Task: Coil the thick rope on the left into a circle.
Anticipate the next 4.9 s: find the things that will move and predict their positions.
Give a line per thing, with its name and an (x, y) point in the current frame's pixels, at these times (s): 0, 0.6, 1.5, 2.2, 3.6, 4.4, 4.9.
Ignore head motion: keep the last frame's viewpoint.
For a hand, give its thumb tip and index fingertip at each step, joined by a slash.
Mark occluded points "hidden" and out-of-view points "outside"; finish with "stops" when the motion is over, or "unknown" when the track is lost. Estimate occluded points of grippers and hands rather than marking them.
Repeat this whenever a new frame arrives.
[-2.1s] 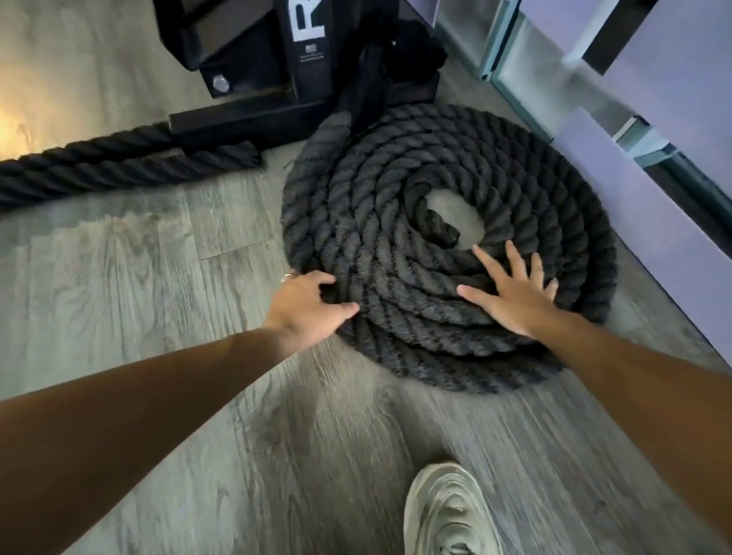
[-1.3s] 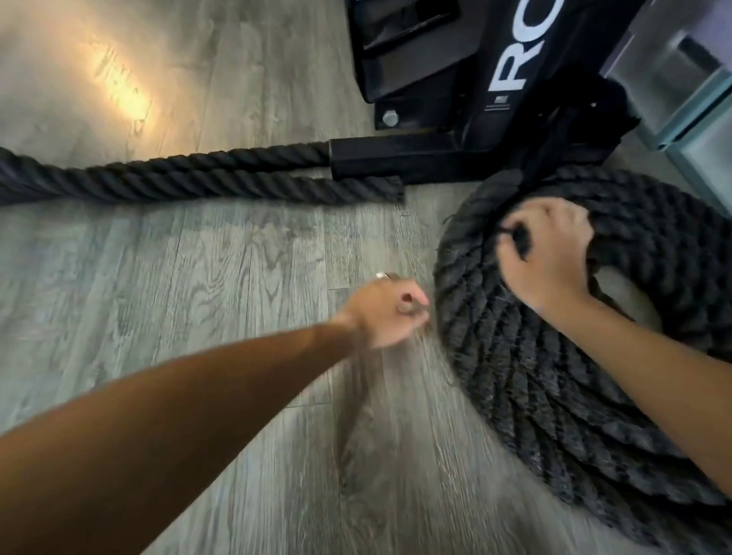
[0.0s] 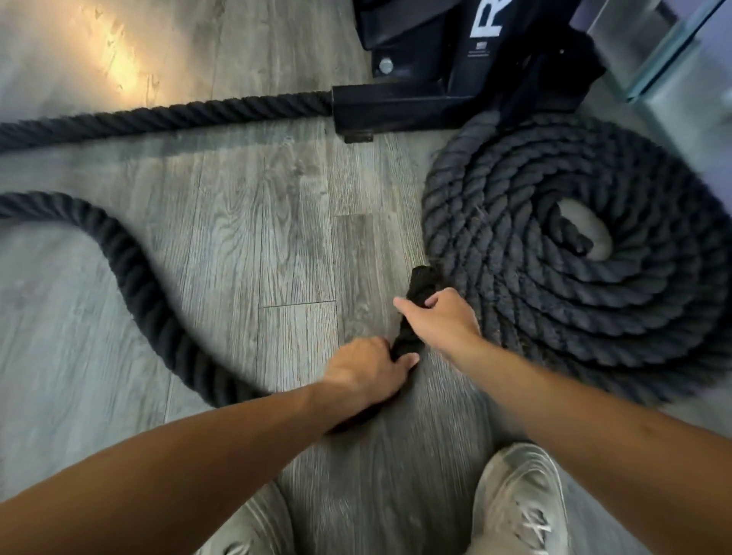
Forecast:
thick black battle rope: (206, 372) (272, 445) (344, 356) (351, 334) (345, 327) (338, 343) (336, 338)
left hand: (414, 356)/(387, 367) (346, 325)/(348, 283) (354, 323)/(327, 361) (354, 272)/(335, 254) (345, 295)/(278, 267) (329, 291)/(301, 244) (320, 298)/(302, 248)
right hand: (400, 303)/(428, 302) (357, 338)/(355, 297) (329, 380)/(373, 322) (372, 350)/(377, 325) (364, 327)/(436, 302) (368, 337)/(423, 275) (379, 305)/(423, 258)

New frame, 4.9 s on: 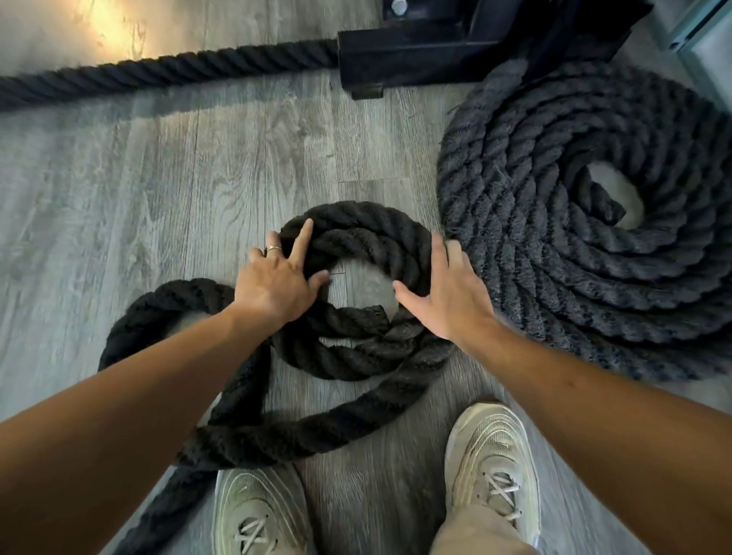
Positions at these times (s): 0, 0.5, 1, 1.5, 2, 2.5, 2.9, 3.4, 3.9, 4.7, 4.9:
thick black battle rope: (349, 315) (339, 282) (335, 276) (319, 278) (320, 276) (309, 261) (301, 248) (301, 245) (297, 250) (288, 263) (288, 258)
left hand: (329, 270)/(309, 217) (307, 263)/(253, 253) (304, 241)/(281, 191) (288, 273)/(245, 275) (275, 270)/(238, 238) (261, 260)/(207, 247) (256, 262)/(215, 267) (294, 286)/(239, 252) (357, 307)/(313, 280) (330, 329)/(300, 285) (370, 285)/(325, 265)
right hand: (393, 278)/(439, 228) (374, 266)/(446, 239) (386, 285)/(452, 273) (382, 246)/(427, 213) (393, 278)/(430, 233) (385, 304)/(442, 274) (386, 263)/(430, 231) (362, 284)/(418, 241) (356, 310)/(414, 287) (383, 288)/(416, 259) (397, 227)/(420, 213)

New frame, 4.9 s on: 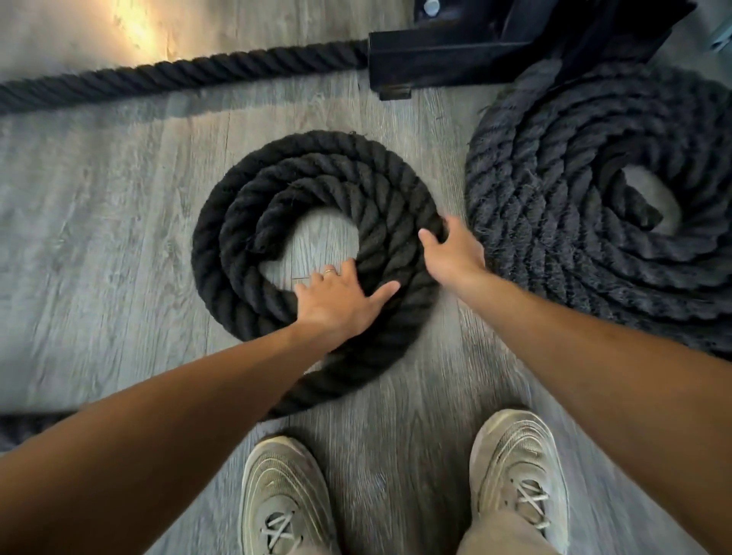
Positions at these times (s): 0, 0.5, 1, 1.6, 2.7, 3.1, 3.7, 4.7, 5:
thick black battle rope: (317, 257) (328, 256) (326, 270) (325, 266) (304, 274) (302, 277) (313, 275) stops
left hand: (398, 286)/(351, 265) (311, 318)/(299, 291) (384, 304)/(360, 280) (342, 295)/(324, 285) (347, 294)/(318, 279) (293, 322)/(282, 300) (368, 295)/(339, 277) (362, 297)/(325, 297) (305, 324)/(297, 294)
right hand: (426, 229)/(448, 216) (391, 333)/(426, 321) (434, 240)/(456, 224) (416, 313)/(455, 276) (441, 233)/(448, 222) (391, 343)/(436, 313) (446, 233)/(466, 214) (457, 243)/(473, 234) (424, 313)/(465, 291)

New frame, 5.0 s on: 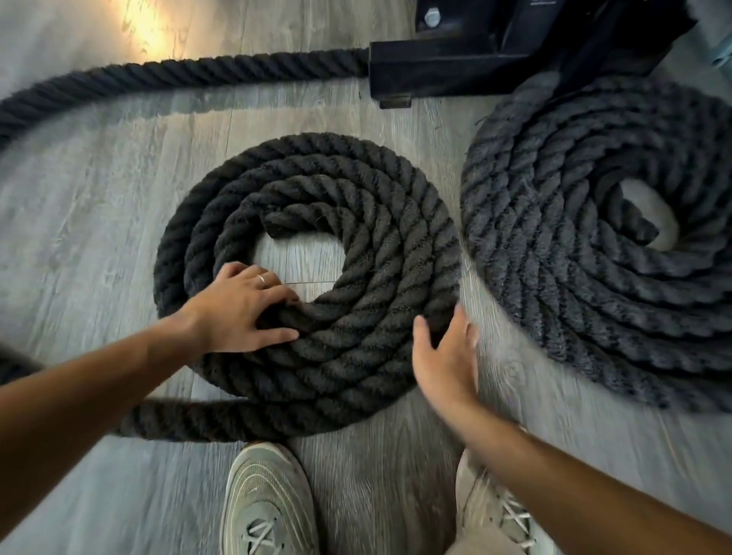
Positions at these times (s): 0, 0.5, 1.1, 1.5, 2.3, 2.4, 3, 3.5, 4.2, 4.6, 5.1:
thick black battle rope: (307, 277) (303, 272) (304, 275) (309, 272) (306, 272) (305, 269) (297, 270) (291, 265) (293, 267) (292, 265) (296, 251)
left hand: (294, 330)/(288, 299) (328, 314)/(302, 304) (269, 324)/(269, 298) (333, 322)/(306, 308) (294, 326)/(276, 307) (314, 321)/(291, 308) (279, 323)/(296, 273) (333, 302)/(309, 264) (337, 257)/(300, 265) (328, 275)/(301, 265) (321, 286)/(289, 280)
right hand: (414, 322)/(456, 301) (439, 270)/(462, 259) (392, 365)/(434, 348) (448, 274)/(475, 255) (409, 342)/(461, 306) (427, 310)/(468, 279) (397, 355)/(447, 336) (451, 250)/(474, 223) (431, 322)/(472, 297) (407, 352)/(456, 335) (434, 294)/(472, 270)

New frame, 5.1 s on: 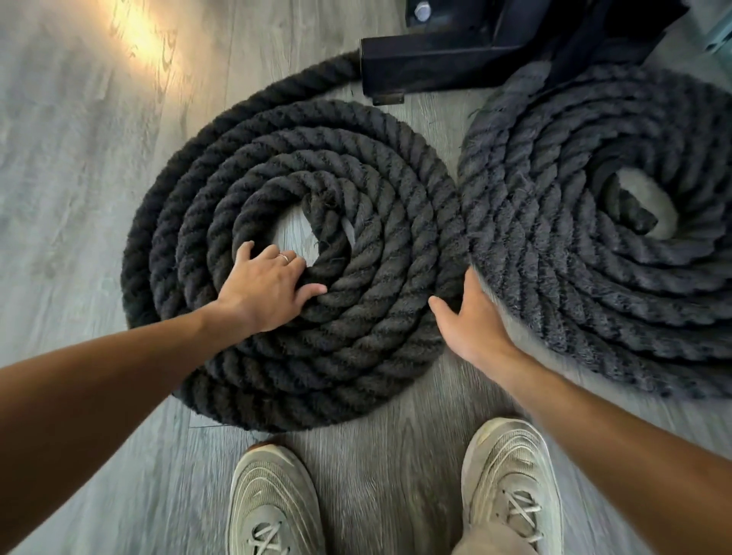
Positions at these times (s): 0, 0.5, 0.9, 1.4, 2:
thick black battle rope: (295, 252) (303, 237) (304, 236) (283, 235) (283, 235)
left hand: (321, 285)/(288, 280) (346, 248)/(311, 245) (342, 241)/(321, 224) (345, 242)/(319, 229) (535, 177)/(523, 154)
right hand: (434, 290)/(472, 265) (437, 279)/(473, 252) (434, 272)/(473, 244) (523, 211)/(517, 232) (616, 209)/(636, 199)

